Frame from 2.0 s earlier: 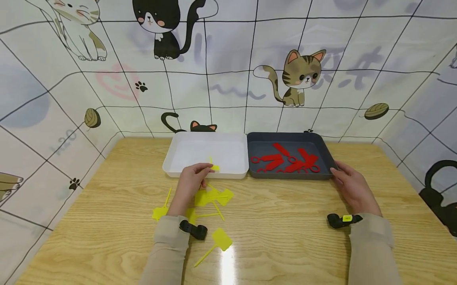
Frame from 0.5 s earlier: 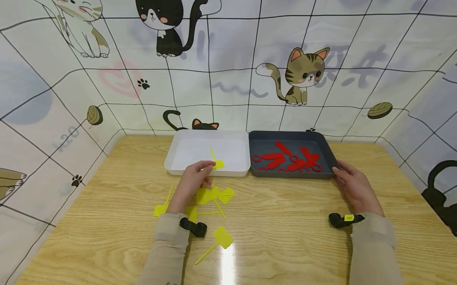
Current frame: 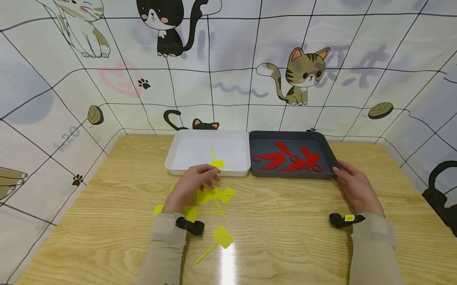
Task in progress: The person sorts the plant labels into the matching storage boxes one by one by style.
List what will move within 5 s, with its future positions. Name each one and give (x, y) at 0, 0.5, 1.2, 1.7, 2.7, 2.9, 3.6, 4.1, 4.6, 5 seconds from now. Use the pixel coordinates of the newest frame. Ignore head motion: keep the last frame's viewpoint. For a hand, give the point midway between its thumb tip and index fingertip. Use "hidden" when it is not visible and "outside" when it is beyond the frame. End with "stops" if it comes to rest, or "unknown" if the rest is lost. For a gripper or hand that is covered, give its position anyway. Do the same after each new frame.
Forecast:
yellow T-shaped plant label: (203, 196) (203, 196) (204, 195) (204, 194) (210, 193) (212, 187) (210, 162) stops
left hand: (221, 172) (217, 181) (208, 195) (207, 195) (214, 185) (215, 180) (209, 164) stops

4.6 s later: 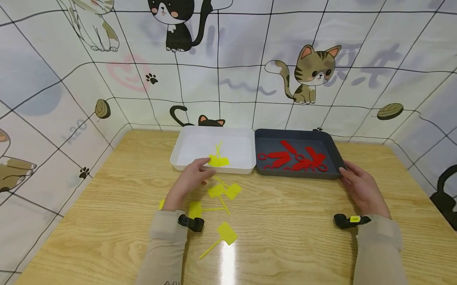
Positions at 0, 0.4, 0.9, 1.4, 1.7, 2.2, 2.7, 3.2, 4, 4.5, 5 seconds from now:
left hand: (216, 165) (214, 163) (213, 162) (214, 162) (214, 162) (214, 162) (216, 162) (222, 158) (234, 185) (235, 190) (235, 192)

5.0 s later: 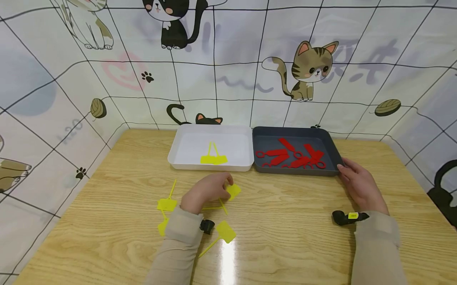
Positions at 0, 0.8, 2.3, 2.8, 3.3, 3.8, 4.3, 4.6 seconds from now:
yellow T-shaped plant label: (233, 191) (234, 192) (231, 186) (224, 185) (224, 177) (227, 169) (227, 164) (226, 164)
left hand: (234, 191) (236, 193) (236, 190) (231, 190) (234, 183) (237, 176) (235, 169) (233, 169)

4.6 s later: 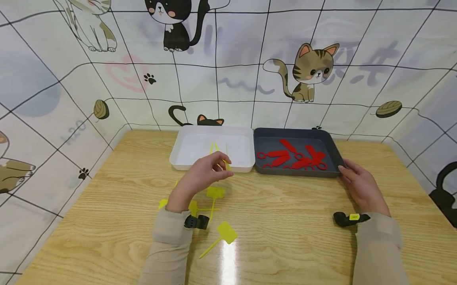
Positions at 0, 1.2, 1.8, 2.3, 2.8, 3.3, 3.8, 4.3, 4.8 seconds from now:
yellow T-shaped plant label: (227, 165) (221, 159) (220, 158) (220, 154) (222, 156) (224, 159) stops
left hand: (234, 170) (225, 163) (224, 165) (226, 164) (229, 166) (231, 170) stops

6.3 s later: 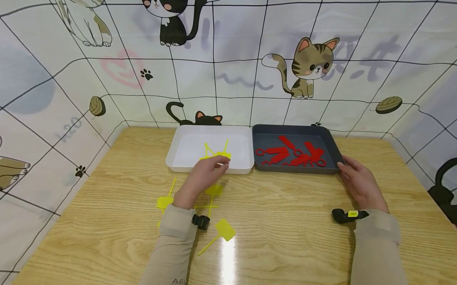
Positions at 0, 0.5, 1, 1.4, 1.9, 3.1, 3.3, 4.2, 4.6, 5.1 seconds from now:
yellow T-shaped plant label: (214, 190) (214, 190) (214, 190) (214, 190) (214, 190) (221, 190) (222, 190) (212, 202) (213, 199) (212, 197)
left hand: (232, 164) (232, 161) (232, 161) (233, 162) (224, 179) (222, 190) (221, 189) (223, 186) (219, 195) (213, 197)

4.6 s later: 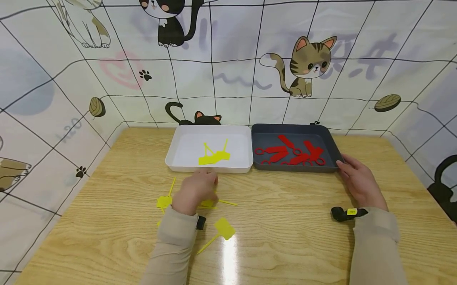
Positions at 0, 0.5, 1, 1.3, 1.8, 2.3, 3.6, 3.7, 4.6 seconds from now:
yellow T-shaped plant label: (212, 199) (212, 197) (211, 196) (214, 192) (215, 176) (206, 156) (198, 160) (199, 161) (196, 157)
left hand: (218, 194) (212, 197) (214, 195) (218, 186) (216, 171) (206, 159) (204, 163) (204, 164) (206, 167)

